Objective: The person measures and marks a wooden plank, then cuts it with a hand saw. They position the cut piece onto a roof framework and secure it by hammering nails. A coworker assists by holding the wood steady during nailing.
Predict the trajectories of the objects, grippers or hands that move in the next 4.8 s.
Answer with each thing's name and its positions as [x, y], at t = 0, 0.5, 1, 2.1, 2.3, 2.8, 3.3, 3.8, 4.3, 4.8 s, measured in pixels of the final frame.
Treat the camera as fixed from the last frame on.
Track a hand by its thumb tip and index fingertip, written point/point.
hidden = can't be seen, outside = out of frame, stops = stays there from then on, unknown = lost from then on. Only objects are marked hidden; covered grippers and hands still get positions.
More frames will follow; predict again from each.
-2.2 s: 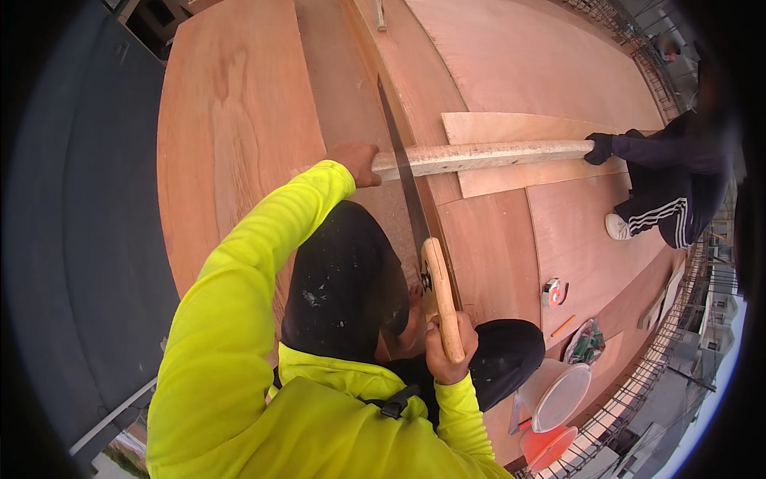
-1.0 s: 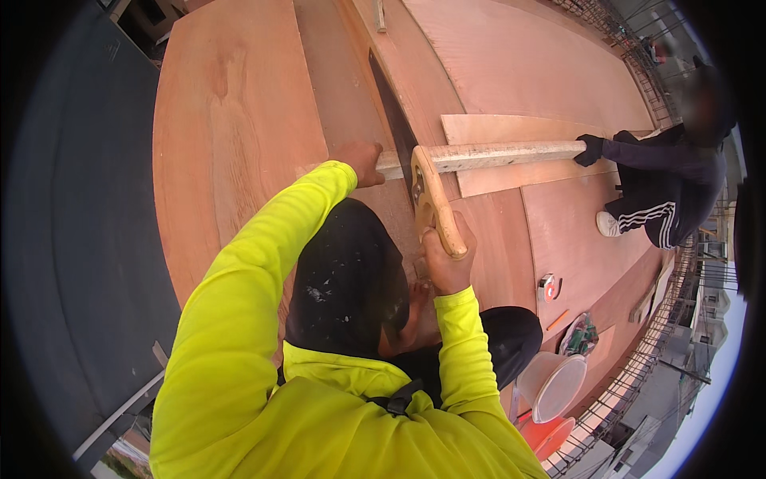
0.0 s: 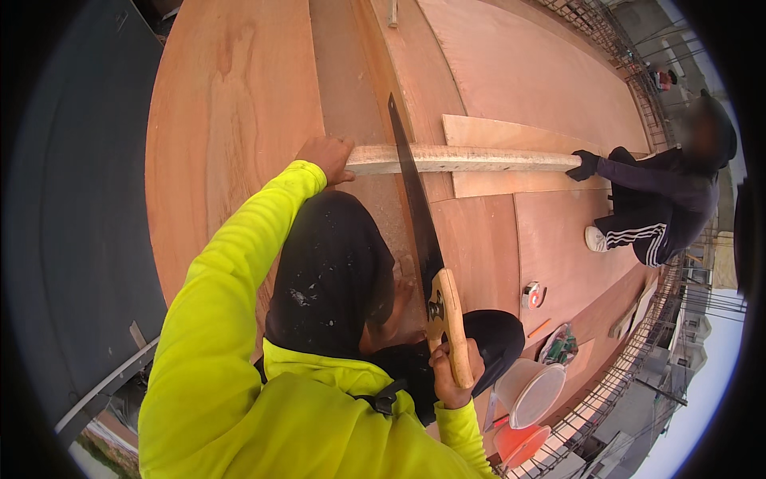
hand saw with wooden handle: [430, 254] [428, 240] [418, 178] [419, 214] [414, 173] [409, 137] [407, 137] [412, 157] [417, 194] [419, 236]
right hand: [437, 321]/[442, 315] [435, 310]/[441, 304] [428, 267]/[432, 262] [425, 295]/[431, 288] [424, 258]/[430, 255] [422, 235]/[425, 233] [414, 223]/[419, 220] [418, 247]/[424, 246] [421, 276]/[428, 271] [424, 294]/[429, 288]

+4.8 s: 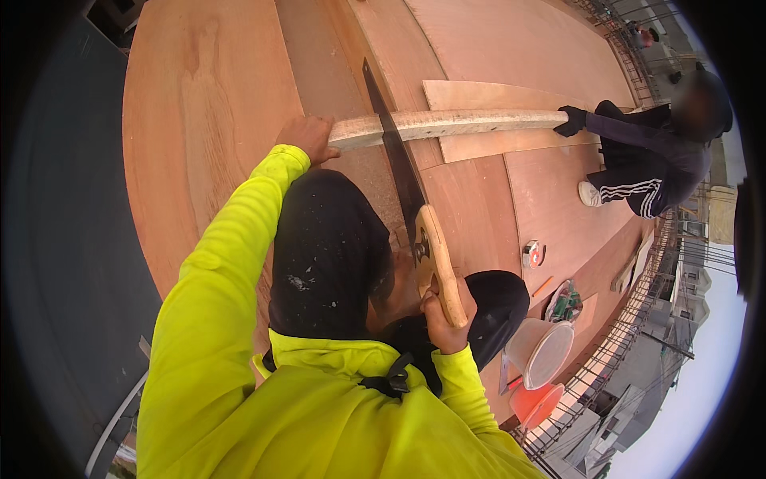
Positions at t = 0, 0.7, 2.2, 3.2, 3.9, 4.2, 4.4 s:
hand saw with wooden handle: [413, 206] [387, 109] [394, 132] [410, 197] [393, 126] [419, 238] [388, 123]
right hand: [426, 265]/[430, 257] [409, 201]/[414, 197] [409, 216]/[414, 211] [418, 270]/[423, 263] [404, 215]/[410, 212] [424, 298]/[428, 288] [401, 215]/[407, 214]

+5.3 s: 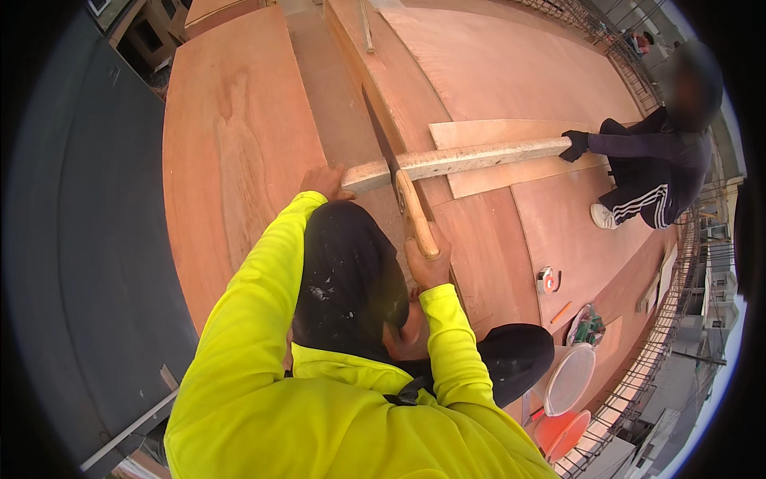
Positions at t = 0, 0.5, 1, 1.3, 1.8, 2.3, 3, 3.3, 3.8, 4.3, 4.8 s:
hand saw with wooden handle: [397, 174] [414, 231] [395, 178] [490, 241] [516, 253] [502, 261] [502, 261] [502, 261] [502, 261] [502, 261] hidden
short wooden block: hidden hidden [358, 167] [288, 173] [347, 178] [508, 307] [544, 440] [560, 445] outside outside outside
long wooden beam: [458, 158] [462, 157] [481, 153] [490, 154] [490, 154] [490, 154] [490, 154] hidden hidden hidden hidden
claw hammer with red, black and yellow handle: hidden hidden hidden hidden outside outside outside [324, 466] [312, 456] [299, 444] [287, 432]
left hand: [352, 198]/[341, 176] [353, 195]/[340, 174] [345, 190]/[333, 170] [292, 194]/[274, 181] [365, 186]/[357, 160] [514, 305]/[518, 297] [540, 446]/[556, 427] [571, 448]/[566, 438] outside outside outside
right hand: [416, 262]/[422, 259] [422, 276]/[427, 273] [412, 258]/[419, 255] [462, 309]/[474, 304] [462, 274]/[479, 268] [498, 474]/[507, 476] [350, 470]/[347, 477] [304, 451]/[303, 459] [288, 435]/[269, 442] [288, 427]/[268, 436] [296, 433]/[273, 443]

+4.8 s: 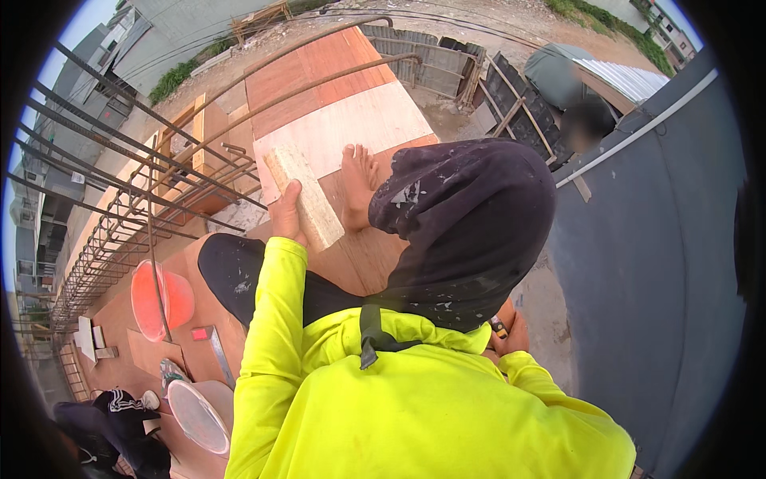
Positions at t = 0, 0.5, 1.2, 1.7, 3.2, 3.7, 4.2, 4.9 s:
short wooden block: [303, 199] [347, 189] [416, 139] [424, 124] [415, 133] [400, 128] [406, 126] hidden
left hand: [290, 184]/[292, 176] [342, 164]/[346, 162] [423, 135]/[411, 141] [401, 136]/[398, 111] [425, 122]/[427, 118] [422, 139]/[413, 140] [437, 138]/[420, 140] [439, 132]/[441, 123]
right hand: [487, 333]/[516, 311] [486, 338]/[515, 316] [433, 178]/[444, 148] [427, 137]/[434, 134] [411, 139]/[421, 136] [410, 139]/[414, 138] [413, 140]/[418, 141] [417, 141]/[418, 141]

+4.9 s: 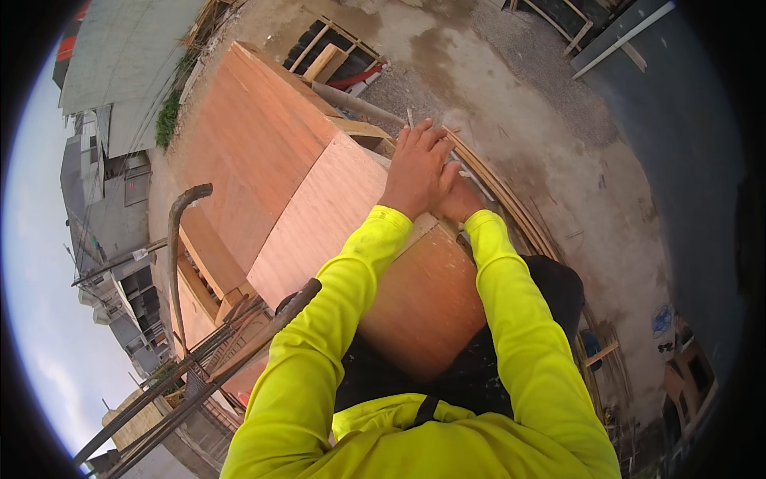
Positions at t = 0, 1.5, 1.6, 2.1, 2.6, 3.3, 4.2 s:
short wooden block: hidden [400, 167] [408, 162] [430, 167] [402, 162] stops
left hand: [448, 160]/[446, 139] [419, 142]/[403, 143] [422, 137]/[410, 137] [448, 163]/[444, 145] [424, 155]/[407, 156] [417, 159]/[402, 157] [418, 154]/[401, 151]
right hand: [421, 179]/[424, 166] [568, 395]/[573, 381] [578, 388]/[584, 374] [452, 182]/[454, 171] [425, 198]/[434, 165] [425, 181]/[421, 164] [543, 421]/[554, 410]

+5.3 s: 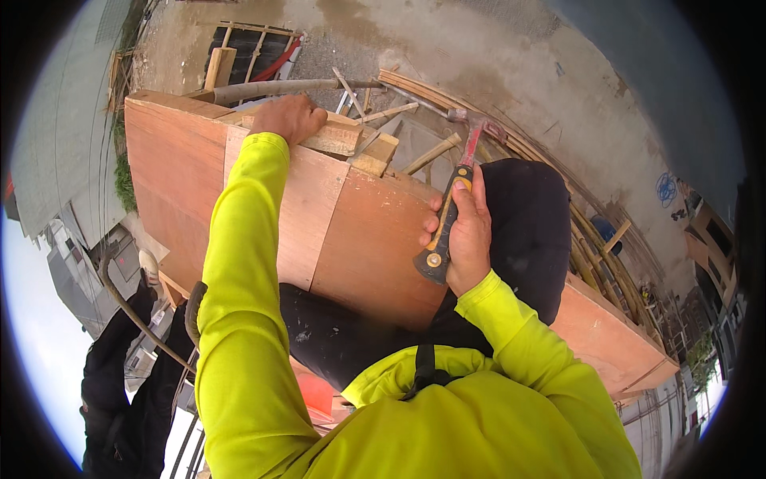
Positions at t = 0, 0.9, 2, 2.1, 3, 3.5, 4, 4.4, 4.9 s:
claw hammer with red, black and yellow handle: [460, 186] [406, 192] [453, 154] [455, 139] [420, 202] [414, 209] [446, 185] [460, 189] [480, 160]
right hand: [446, 187]/[460, 167] [423, 190]/[431, 152] [445, 153]/[455, 117] [442, 147]/[451, 108] [419, 211]/[428, 174] [412, 225]/[428, 182] [433, 201]/[423, 200] [439, 207]/[436, 207] [434, 186]/[435, 185]

